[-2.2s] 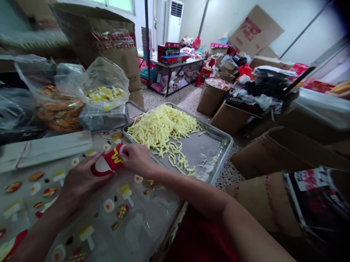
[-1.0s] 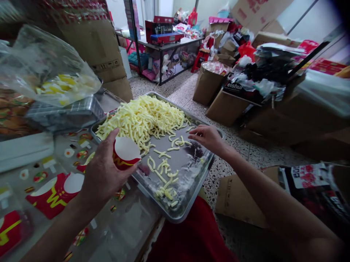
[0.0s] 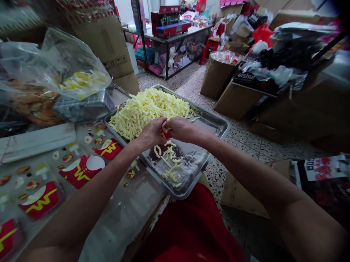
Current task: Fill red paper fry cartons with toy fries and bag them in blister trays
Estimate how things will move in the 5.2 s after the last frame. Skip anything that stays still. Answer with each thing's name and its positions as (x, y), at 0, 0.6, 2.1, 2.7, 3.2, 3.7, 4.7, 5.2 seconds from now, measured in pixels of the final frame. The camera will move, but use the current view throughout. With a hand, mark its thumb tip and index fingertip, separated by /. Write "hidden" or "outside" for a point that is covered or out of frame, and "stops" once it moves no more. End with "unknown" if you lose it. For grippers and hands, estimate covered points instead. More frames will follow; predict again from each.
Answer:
red paper fry carton: (166, 132) (147, 130) (129, 135) (126, 149) (128, 155) (122, 165) hidden hidden
bunch of yellow toy fries: (165, 128) hidden (125, 134) (124, 147) (127, 153) (121, 160) hidden hidden
left hand: (166, 140)/(170, 122) (153, 139)/(144, 116) (139, 145)/(125, 122) (135, 157)/(123, 133) (133, 164)/(124, 138) (125, 167)/(116, 147) unknown
right hand: (171, 133)/(168, 136) (170, 143)/(163, 144) (166, 162)/(168, 163) (166, 143)/(168, 143) (158, 151)/(161, 151) (123, 164)/(123, 166) unknown

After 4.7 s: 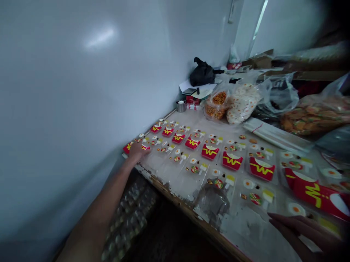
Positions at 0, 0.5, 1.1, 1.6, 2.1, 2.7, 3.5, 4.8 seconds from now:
red paper fry carton: (144, 146) (159, 151) hidden hidden hidden hidden hidden hidden
red paper fry carton: (330, 202) (330, 202) (330, 202) (322, 185) outside outside outside hidden

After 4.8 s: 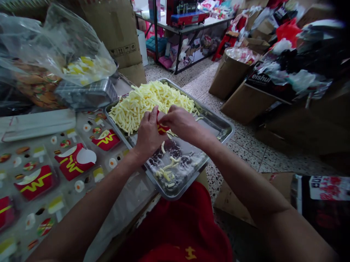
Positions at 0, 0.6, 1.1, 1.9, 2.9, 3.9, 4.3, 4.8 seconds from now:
red paper fry carton: (162, 124) (144, 120) (150, 132) (154, 148) (132, 149) (133, 151) (135, 154) (111, 174)
bunch of yellow toy fries: hidden hidden (165, 139) hidden (130, 150) (131, 151) (134, 152) (108, 170)
left hand: (163, 131)/(158, 107) (152, 128)/(139, 105) (151, 140)/(146, 117) (154, 153)/(156, 132) (142, 155)/(130, 131) (142, 158)/(130, 135) (143, 162)/(133, 137) (118, 177)/(99, 160)
right hand: (164, 125)/(162, 129) (177, 128)/(177, 129) (170, 139)/(170, 138) (153, 149)/(148, 154) (187, 123)/(185, 122) (162, 151)/(165, 148) (160, 148)/(160, 147) (114, 176)/(102, 166)

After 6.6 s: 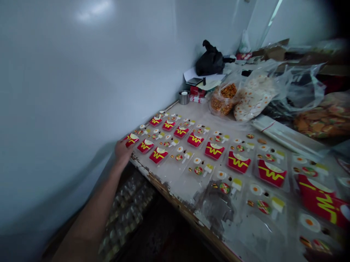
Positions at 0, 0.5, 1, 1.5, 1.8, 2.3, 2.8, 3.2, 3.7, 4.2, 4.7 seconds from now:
red paper fry carton: (335, 207) (335, 207) (335, 207) (340, 207) (349, 200) (340, 204) outside outside hidden hidden hidden
red paper fry carton: hidden hidden hidden hidden hidden outside (311, 191) stops

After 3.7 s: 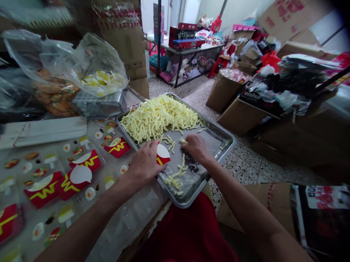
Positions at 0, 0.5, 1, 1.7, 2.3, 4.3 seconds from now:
red paper fry carton: (162, 154) (175, 165) (156, 160) (167, 146) (150, 158) (139, 173)
bunch of yellow toy fries: (183, 142) (171, 149) (154, 161) (151, 160) (149, 160) hidden
left hand: (164, 161)/(159, 141) (176, 167)/(175, 151) (168, 169)/(155, 142) (170, 150)/(164, 136) (156, 160)/(149, 146) (148, 179)/(135, 158)
right hand: (185, 144)/(187, 144) (174, 167)/(173, 174) (177, 146)/(168, 143) (170, 142)/(168, 142) (159, 153)/(157, 151) (145, 175)/(143, 181)

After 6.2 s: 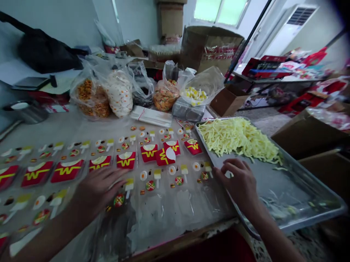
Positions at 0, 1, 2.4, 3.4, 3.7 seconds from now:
red paper fry carton: (166, 156) (170, 149) (203, 169) (246, 172) (237, 164)
left hand: (126, 181)/(130, 175) (183, 158)/(173, 135) (210, 177)/(209, 152) (245, 177)/(251, 158) (243, 172)/(242, 151)
right hand: (214, 168)/(219, 172) (264, 196)/(255, 190) (249, 187)/(248, 189) (252, 167)/(245, 170) (246, 162)/(242, 163)

